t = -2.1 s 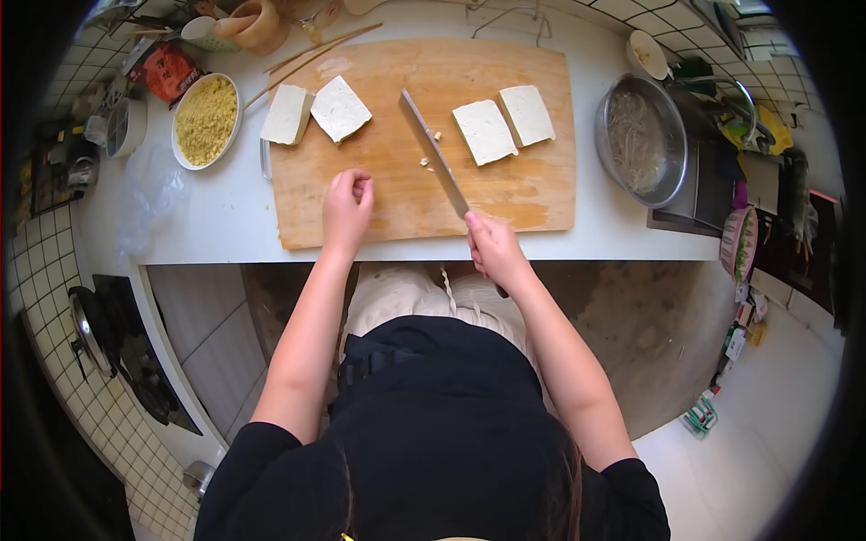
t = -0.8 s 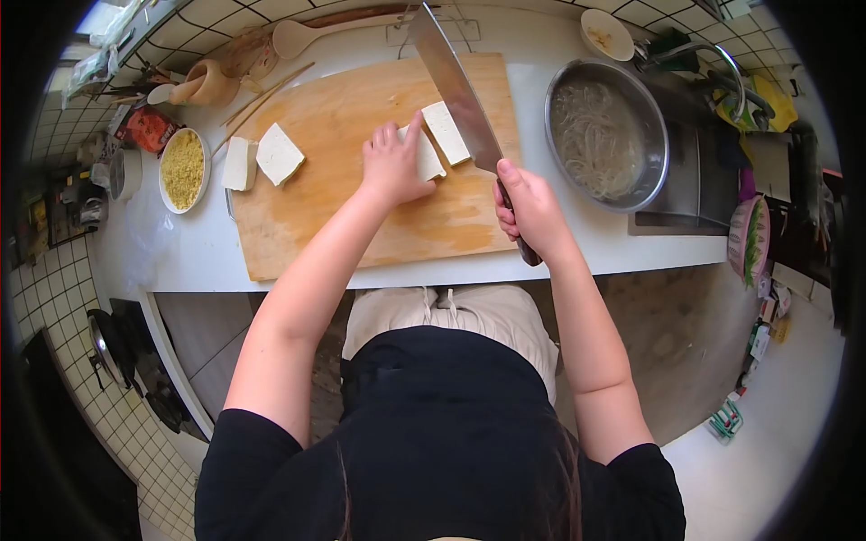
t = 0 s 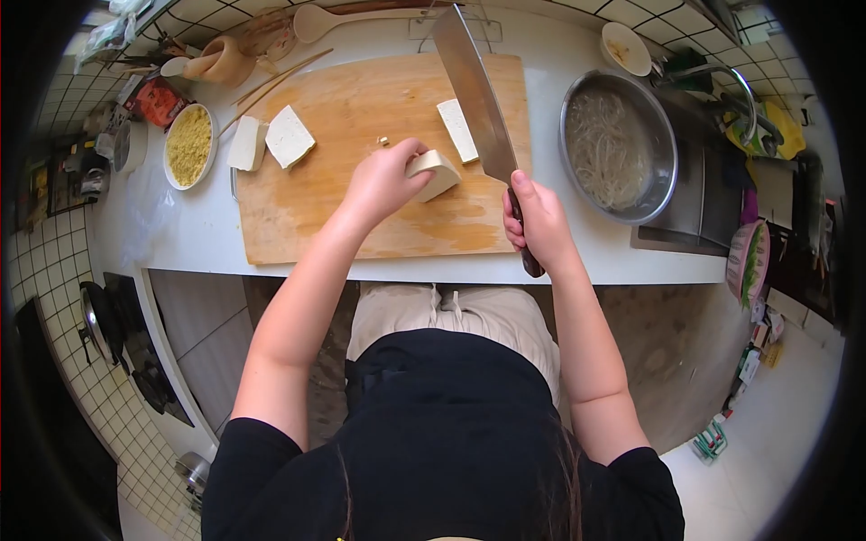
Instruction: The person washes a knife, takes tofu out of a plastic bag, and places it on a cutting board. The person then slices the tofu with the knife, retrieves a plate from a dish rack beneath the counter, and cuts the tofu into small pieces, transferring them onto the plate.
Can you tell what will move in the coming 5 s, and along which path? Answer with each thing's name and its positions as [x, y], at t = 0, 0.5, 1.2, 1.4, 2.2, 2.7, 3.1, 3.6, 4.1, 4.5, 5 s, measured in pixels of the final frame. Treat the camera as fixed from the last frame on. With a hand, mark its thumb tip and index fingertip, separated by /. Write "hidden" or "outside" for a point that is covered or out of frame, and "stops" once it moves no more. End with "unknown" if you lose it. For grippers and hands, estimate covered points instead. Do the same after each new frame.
steel cleaver with dark handle: [484, 122] [378, 176] [427, 148] [408, 162] [361, 165] [359, 165] [366, 161] [361, 165] [356, 168] [361, 167] [351, 171]
white tofu block: [433, 176] [339, 239] [358, 183] [354, 184] [354, 185] [355, 183] [355, 183] [349, 184] stops
left hand: [428, 174]/[419, 155] [325, 236]/[320, 224] [333, 186]/[334, 183] [335, 186]/[326, 179] [356, 208]/[327, 169] [358, 207]/[333, 166] [358, 205]/[335, 167] [355, 203]/[333, 169] stops
right hand: [517, 171]/[512, 211] [414, 204]/[428, 239] [456, 175]/[457, 210] [438, 199]/[439, 228] [390, 209]/[401, 238] [380, 208]/[394, 237] [382, 201]/[398, 233] [386, 197]/[397, 232] [377, 201]/[391, 237] [382, 196]/[394, 230] [375, 203]/[388, 240]

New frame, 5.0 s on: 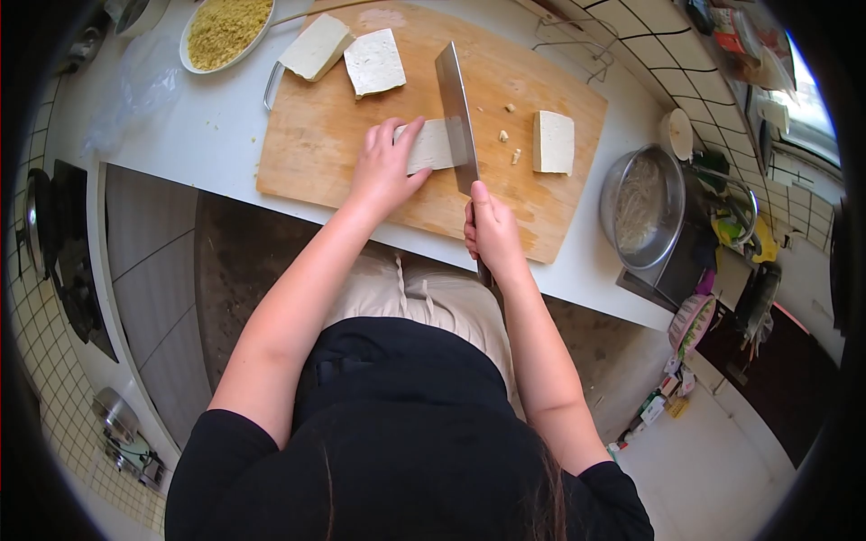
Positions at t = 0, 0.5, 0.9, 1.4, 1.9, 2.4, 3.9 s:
left hand: [423, 169]/[418, 120] [417, 171]/[402, 118] stops

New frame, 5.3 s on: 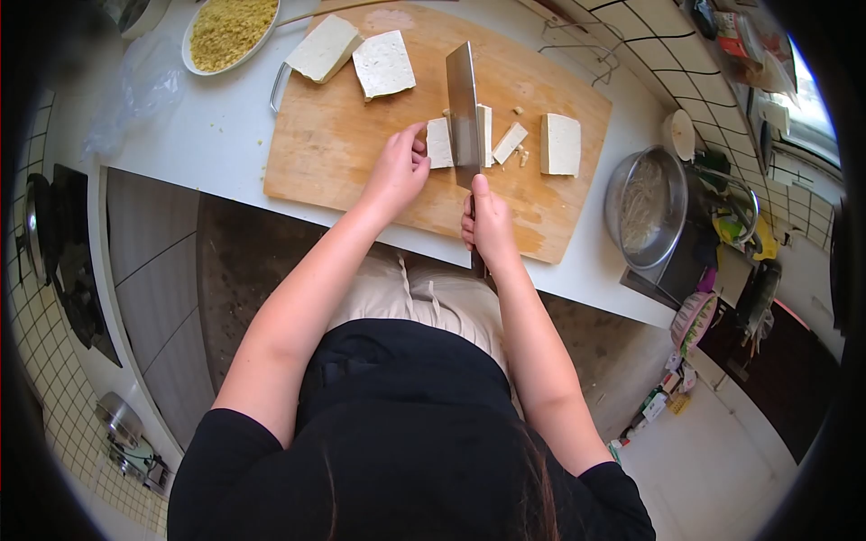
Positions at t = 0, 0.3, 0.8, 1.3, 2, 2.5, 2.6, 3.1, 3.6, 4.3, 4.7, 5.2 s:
steel cleaver with dark handle: [467, 133] [463, 132] [452, 133] [462, 133] [461, 129] [441, 132] [438, 131] [474, 124] [480, 155] [489, 197] [496, 199] [507, 207]
thick white tofu strip: hidden hidden hidden hidden hidden hidden hidden hidden [501, 172] [510, 203] [523, 207] [530, 219]
flat white tofu slice: hidden hidden hidden hidden hidden hidden hidden hidden [500, 139] [498, 171] [502, 171] [507, 178]
left hand: [426, 160]/[422, 127] [426, 156]/[421, 136] [427, 157]/[423, 136] [432, 153]/[422, 138] [428, 144]/[417, 132] [428, 148]/[420, 140] [430, 148]/[420, 130] [399, 140]/[392, 122] [457, 179]/[489, 150] [478, 180]/[497, 170] [475, 211]/[499, 186] [484, 218]/[498, 202]
right hand: [482, 174]/[469, 213] [481, 178]/[472, 218] [461, 174]/[456, 212] [476, 177]/[466, 215] [478, 173]/[467, 214] [453, 174]/[447, 212] [446, 176]/[445, 211] [487, 184]/[485, 214] [501, 215]/[526, 218] [511, 241]/[535, 240] [515, 242]/[539, 240] [524, 251]/[549, 246]

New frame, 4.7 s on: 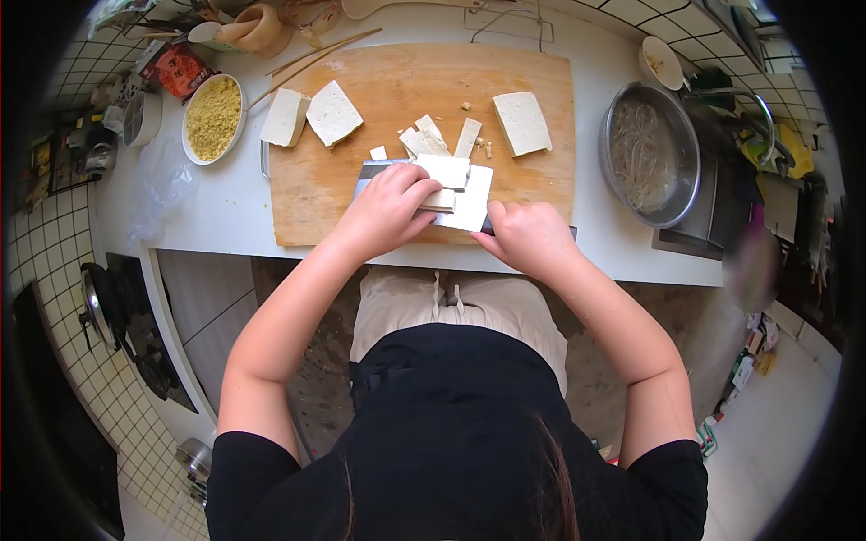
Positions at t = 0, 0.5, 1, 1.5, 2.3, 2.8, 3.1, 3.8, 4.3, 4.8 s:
steel cleaver with dark handle: [447, 199] [458, 203] [467, 208] [480, 207] [484, 228] [462, 172] [470, 150] [538, 186] [545, 190] [545, 193]
thick white tofu strip: [437, 200] [453, 209] [415, 194] [358, 194] [357, 212] [357, 212] [357, 212] [357, 212] [357, 212] [358, 200]
flat white tofu slice: [444, 170] [450, 176] [459, 183] [486, 181] [478, 207] [449, 140] [423, 87] [416, 93] stops
thin white tofu strip: [377, 154] [377, 154] [377, 154] [377, 154] [377, 154] [377, 154] [377, 154] [380, 161] [381, 144] [414, 93]
left hand: [427, 216]/[437, 186] [438, 219]/[444, 201] [414, 201]/[408, 182] [364, 194]/[346, 176] [469, 223]/[471, 191] [443, 157]/[439, 123] [424, 105]/[417, 81] [394, 175]/[367, 157] [391, 152]/[374, 146] [390, 127]/[367, 113]
right hand: [478, 234]/[505, 225] [491, 240]/[516, 229] [500, 244]/[527, 231] [525, 243]/[551, 233] [527, 265]/[548, 249] [508, 203]/[531, 187] [519, 185]/[546, 174] [563, 238]/[562, 253] [568, 244]/[570, 259] [567, 249]/[567, 263]

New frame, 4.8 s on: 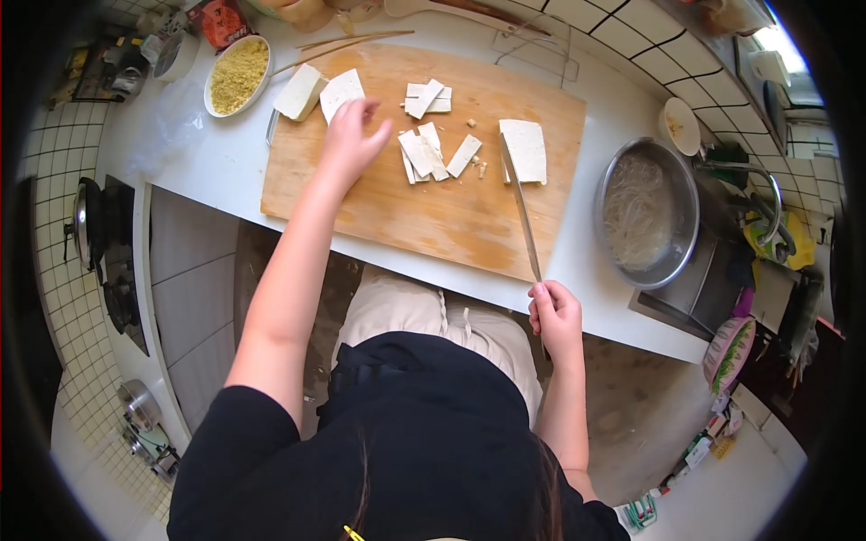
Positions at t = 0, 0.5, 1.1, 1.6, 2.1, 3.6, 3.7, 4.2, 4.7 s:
steel cleaver with dark handle: [525, 223] [484, 220] [381, 209] [357, 215] [362, 212] [449, 210] [448, 211] [459, 209] [447, 216]
thick white tofu strip: [339, 185] [346, 181] [365, 184] [364, 185] [363, 185] [366, 185] [368, 182] [371, 179] [356, 178]
left hand: [390, 124]/[374, 106] [350, 189]/[335, 180] [352, 184]/[352, 186] [357, 186]/[356, 190] [354, 183]/[354, 185] [360, 181]/[340, 174] [370, 181]/[345, 172] [372, 200]/[355, 174] [340, 190]/[344, 171]
right hand: [534, 284]/[531, 299] [503, 281]/[501, 295] [393, 265]/[391, 291] [361, 262]/[356, 289] [363, 260]/[361, 288] [484, 255]/[453, 299] [485, 252]/[457, 296] [502, 249]/[484, 297] [486, 261]/[469, 306]

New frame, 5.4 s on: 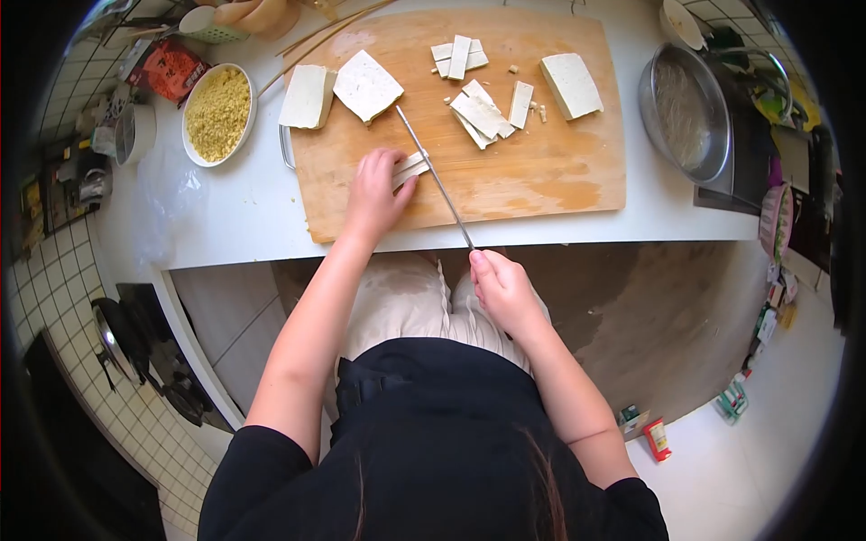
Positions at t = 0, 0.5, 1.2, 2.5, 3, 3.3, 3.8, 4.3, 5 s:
steel cleaver with dark handle: [445, 196] [434, 197] [434, 200] [436, 196] [429, 196] [430, 198] [428, 199] [438, 206] [506, 207]
thick white tofu strip: [410, 168] [411, 169] [406, 172] [396, 176] [396, 177] [393, 175] [394, 176] [383, 187] [392, 180]
left hand: [412, 179]/[401, 158] [410, 179]/[403, 162] [407, 181]/[397, 165] [396, 183]/[385, 166] [397, 185]/[386, 168] [392, 188]/[384, 172] [394, 187]/[386, 171] [380, 192]/[370, 173] [403, 266]/[403, 268]
right hand: [474, 253]/[477, 280] [453, 246]/[462, 272] [456, 253]/[459, 277] [461, 245]/[463, 278] [450, 244]/[458, 273] [456, 246]/[459, 281] [449, 249]/[455, 274] [464, 272]/[492, 276] [524, 278]/[551, 266]

